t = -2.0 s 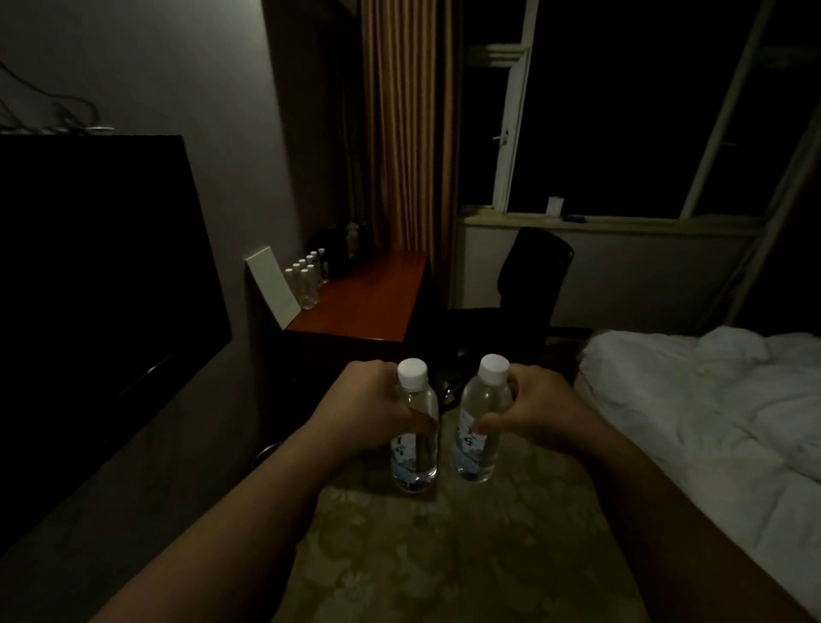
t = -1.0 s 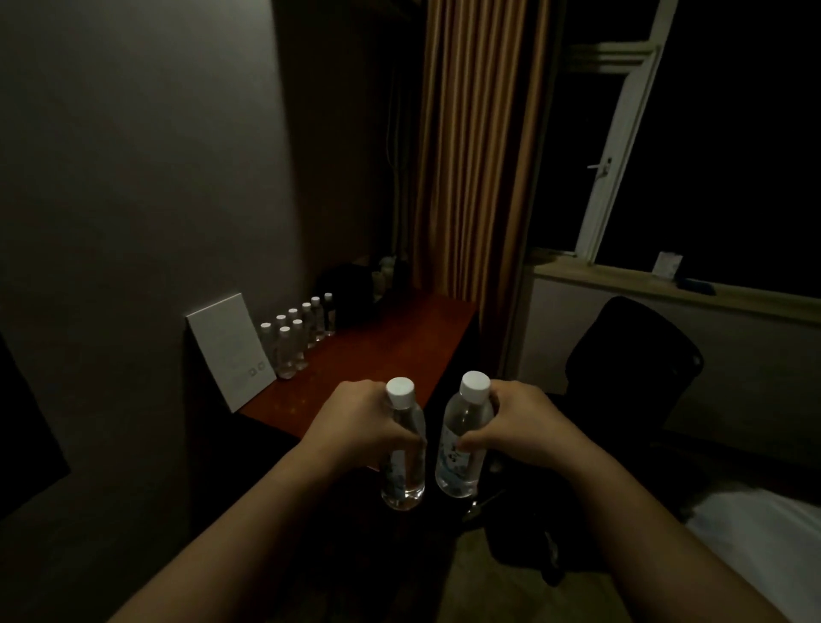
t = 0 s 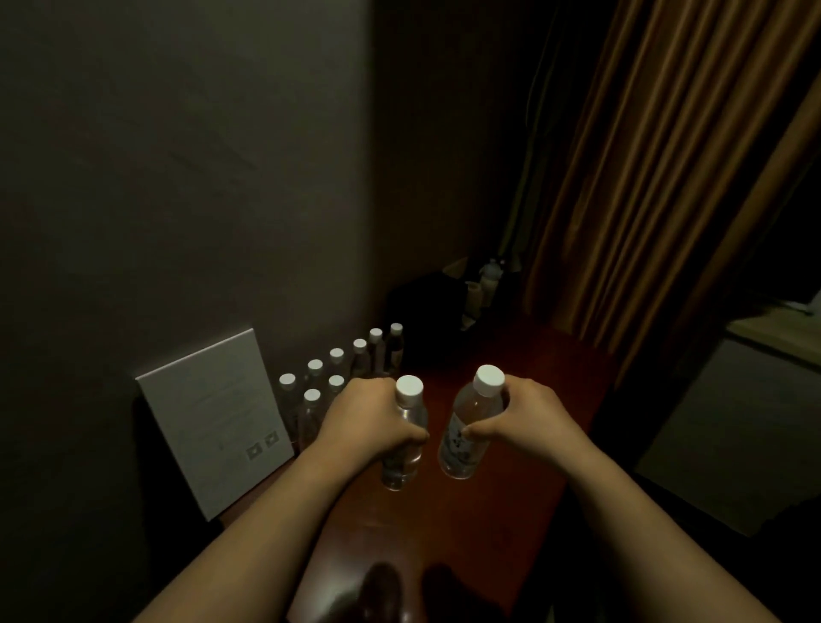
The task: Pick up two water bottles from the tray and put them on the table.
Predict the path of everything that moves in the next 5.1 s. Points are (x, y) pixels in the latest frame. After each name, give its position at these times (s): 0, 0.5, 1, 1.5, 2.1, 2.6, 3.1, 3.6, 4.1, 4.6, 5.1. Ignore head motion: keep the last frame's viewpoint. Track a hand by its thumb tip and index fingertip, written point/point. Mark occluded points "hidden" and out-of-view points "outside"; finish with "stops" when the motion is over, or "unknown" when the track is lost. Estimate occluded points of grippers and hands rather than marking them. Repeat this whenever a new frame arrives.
clear water bottle with white cap: (404, 435) (381, 392) (378, 386) (370, 393) (361, 390) (358, 389) (358, 389) (358, 389) hidden hidden hidden
clear water bottle with white cap: (471, 424) (414, 371) (396, 365) (387, 370) (380, 376) (380, 378) (380, 378) (380, 378) hidden hidden hidden
left hand: (430, 430)/(405, 410) (399, 380)/(376, 376) (395, 371)/(377, 369) (381, 380)/(366, 374) (377, 378)/(346, 365) (383, 377)/(363, 366) (379, 434)/(351, 423) outside unknown
right hand: (463, 433)/(475, 392) (414, 379)/(411, 352) (395, 365)/(388, 352) (389, 368)/(380, 361) (383, 379)/(373, 364) (398, 388)/(392, 368) (393, 435)/(367, 409) outside unknown

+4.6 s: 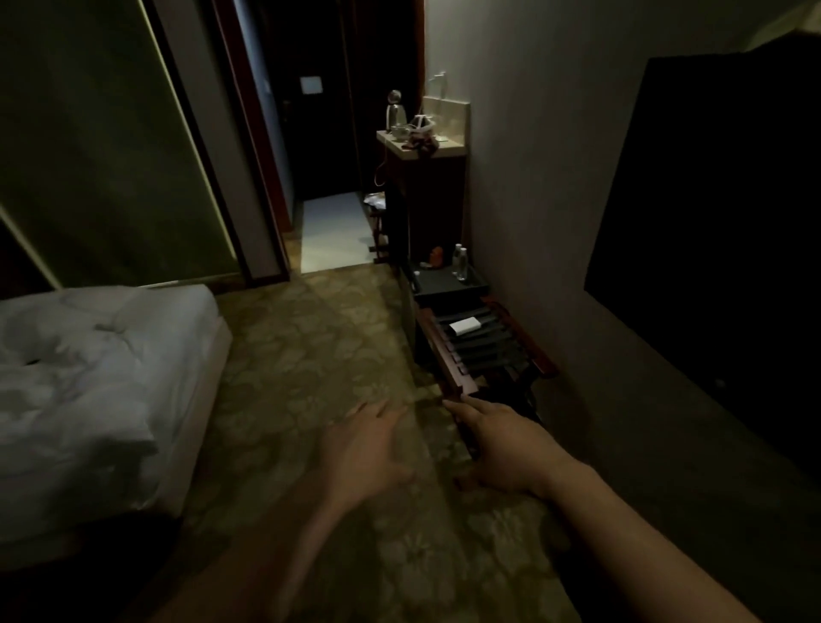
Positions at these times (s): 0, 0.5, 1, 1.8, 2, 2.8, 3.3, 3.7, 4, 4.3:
clear water bottle with white cap: (457, 259) (457, 259) (457, 259) (457, 259) (457, 259) (457, 259) (457, 259) (458, 259) (456, 250) (456, 214)
clear water bottle with white cap: (462, 266) (462, 266) (462, 266) (462, 266) (462, 266) (462, 266) (462, 266) (464, 266) (462, 257) (464, 224)
left hand: (421, 469)/(409, 396) (356, 333)/(345, 300) (324, 251)/(324, 233) (392, 195)/(395, 184) (402, 193)/(406, 183) (438, 214)/(449, 210) (450, 249)/(457, 248) (456, 257)/(459, 254) (456, 246)/(458, 245) (454, 211)/(460, 208)
right hand: (449, 484)/(441, 394) (380, 348)/(367, 304) (342, 266)/(344, 236) (398, 204)/(406, 188) (408, 204)/(418, 190) (441, 217)/(457, 215) (453, 253)/(470, 253) (456, 261)/(468, 260) (455, 251)/(465, 251) (455, 219)/(467, 218)

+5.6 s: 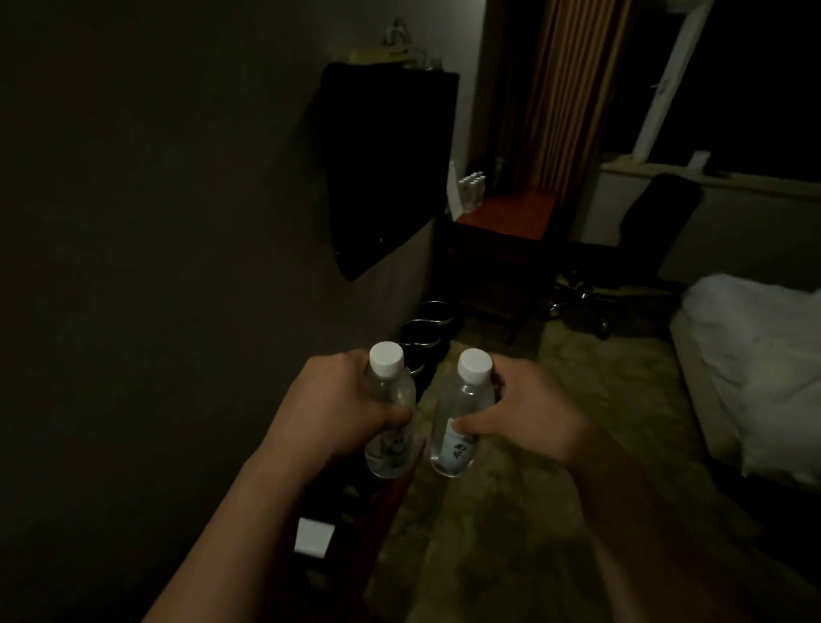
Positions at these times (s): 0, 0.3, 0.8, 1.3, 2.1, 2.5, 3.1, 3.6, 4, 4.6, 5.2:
clear water bottle with white cap: (389, 414) (506, 323) (568, 253) (577, 196) (608, 169) (584, 168) (540, 152) (509, 160) (495, 172) (483, 187) (482, 189)
clear water bottle with white cap: (462, 415) (565, 335) (608, 259) (613, 199) (636, 168) (606, 166) (559, 149) (520, 155) (502, 165) (489, 181) (488, 182)
left hand: (408, 414)/(387, 385) (523, 320)/(509, 300) (583, 249)/(575, 236) (587, 193)/(585, 183) (617, 165)/(610, 158) (593, 161)/(583, 158) (549, 144)/(538, 144) (516, 151)/(506, 153) (501, 164)/(493, 166) (489, 180)/(483, 180) (487, 182)/(479, 179)
right hand: (455, 433)/(457, 383) (562, 343)/(560, 310) (605, 259)/(606, 241) (609, 197)/(615, 186) (635, 166)/(636, 159) (606, 164)/(607, 159) (558, 146)/(558, 142) (520, 154)/(516, 150) (503, 164)/(499, 163) (490, 180)/(486, 179) (489, 181)/(485, 181)

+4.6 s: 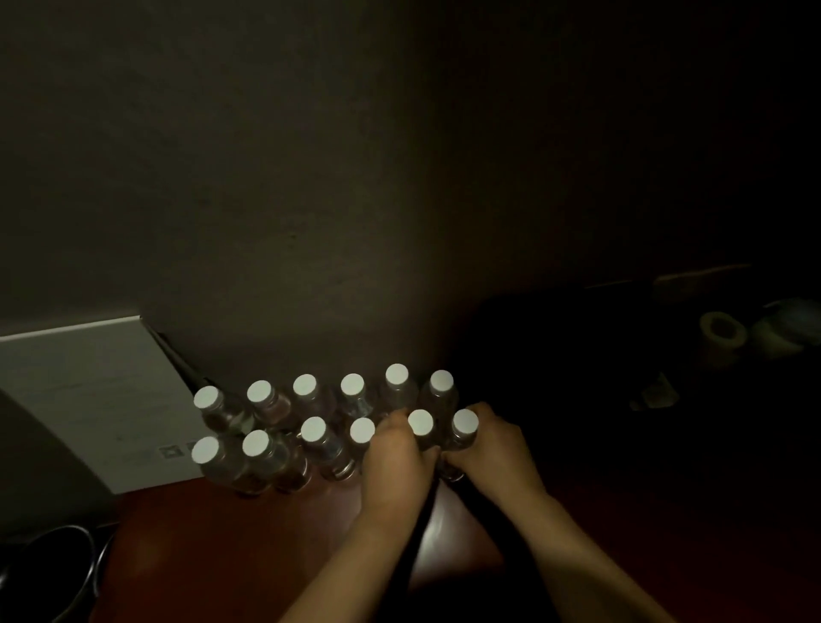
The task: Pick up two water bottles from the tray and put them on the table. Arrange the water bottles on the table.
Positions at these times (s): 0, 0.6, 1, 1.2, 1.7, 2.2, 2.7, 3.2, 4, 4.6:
clear water bottle with white cap: (226, 465) (226, 465) (226, 465) (226, 465) (226, 465) (226, 465) (226, 465) (227, 466) (183, 580) (172, 606)
clear water bottle with white cap: (273, 460) (273, 460) (273, 460) (273, 460) (273, 460) (273, 460) (273, 460) (268, 457) (250, 551) (244, 578)
left hand: (439, 448)/(415, 422) (427, 448)/(411, 402) (428, 450)/(408, 393) (401, 468)/(380, 418) (134, 571)/(130, 509) (70, 529)/(73, 466) (159, 433)/(165, 400) (217, 440)/(206, 428) (161, 576)/(169, 544) (190, 545)/(184, 513)
right hand: (439, 452)/(461, 424) (431, 451)/(453, 421) (451, 464)/(471, 404) (452, 479)/(474, 409) (291, 610)/(306, 519) (220, 565)/(237, 484) (247, 425)/(249, 386) (229, 438)/(243, 407) (209, 565)/(228, 541) (211, 556)/(226, 494)

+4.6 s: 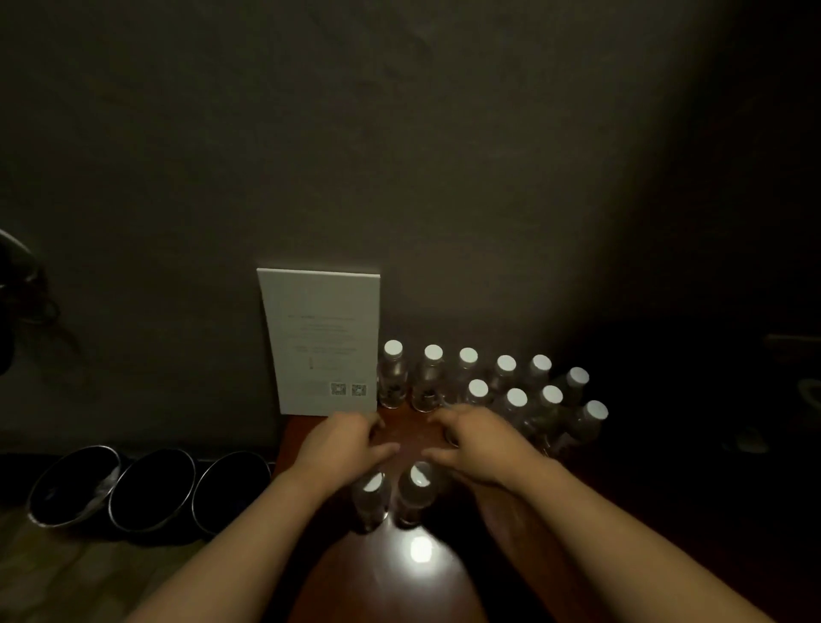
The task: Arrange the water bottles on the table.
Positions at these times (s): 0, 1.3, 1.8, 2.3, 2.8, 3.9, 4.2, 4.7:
clear water bottle with white cap: (471, 406) (474, 496) stops
clear water bottle with white cap: (509, 414) (524, 496) stops
clear water bottle with white cap: (541, 414) (541, 414) (541, 414) (534, 423) (508, 459) stops
clear water bottle with white cap: (580, 428) (580, 428) (580, 428) (578, 435) (580, 497) hidden hidden hidden
left hand: (400, 445)/(385, 425) (493, 482)/(477, 458) (547, 430)/(527, 401) (541, 409)/(536, 395) (516, 448)/(508, 432) (390, 361)/(394, 335) (393, 361)/(396, 346) (395, 359)/(394, 344)
right hand: (424, 453)/(425, 416) (532, 495)/(535, 487) (586, 431)/(587, 414) (584, 426)/(586, 419) (590, 484)/(584, 466) (438, 362)/(433, 342) (430, 356)/(425, 349) (431, 353)/(418, 341)

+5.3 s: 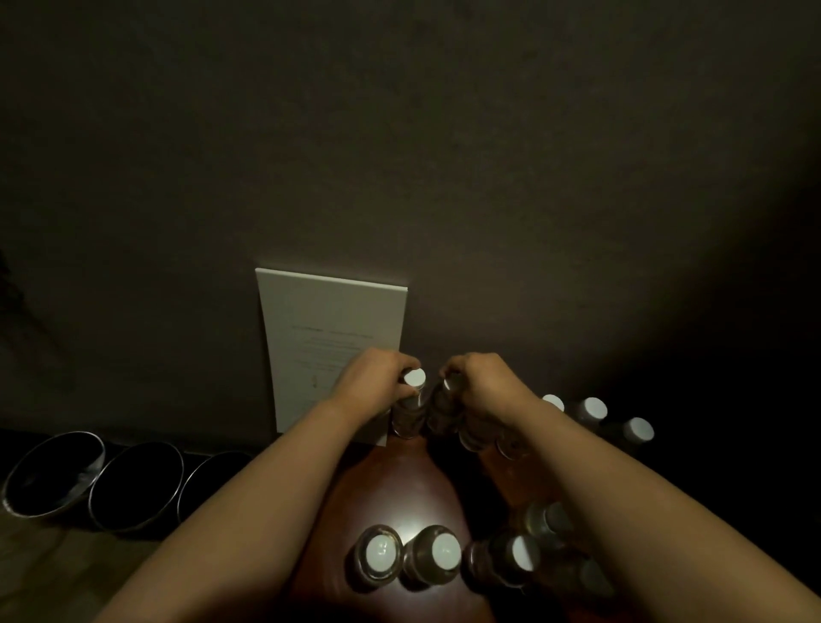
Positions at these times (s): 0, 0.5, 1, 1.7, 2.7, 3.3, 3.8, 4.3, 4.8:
clear water bottle with white cap: (444, 405) (444, 404) (444, 410) (452, 416) (448, 412) (450, 411) (450, 424) hidden hidden
clear water bottle with white cap: (477, 430) (477, 430) (477, 430) (488, 417) (484, 411) (482, 411) (489, 410) stops
clear water bottle with white cap: (520, 435) (520, 435) (520, 435) (520, 435) (520, 435) (520, 435) (520, 435) (520, 420) (516, 414)
left hand: (415, 388)/(418, 366) (413, 387)/(419, 360) (412, 388)/(418, 358) (468, 394)/(474, 362) (457, 392)/(464, 378) (454, 394)/(464, 374) (480, 399)/(482, 354) (503, 398)/(502, 369) (501, 401)/(500, 372)
right hand: (457, 386)/(442, 371) (455, 391)/(444, 368) (454, 391)/(448, 374) (513, 400)/(492, 383) (492, 389)/(501, 384) (487, 394)/(499, 382) (539, 388)/(537, 363) (546, 414)/(533, 407) (549, 408)/(521, 392)

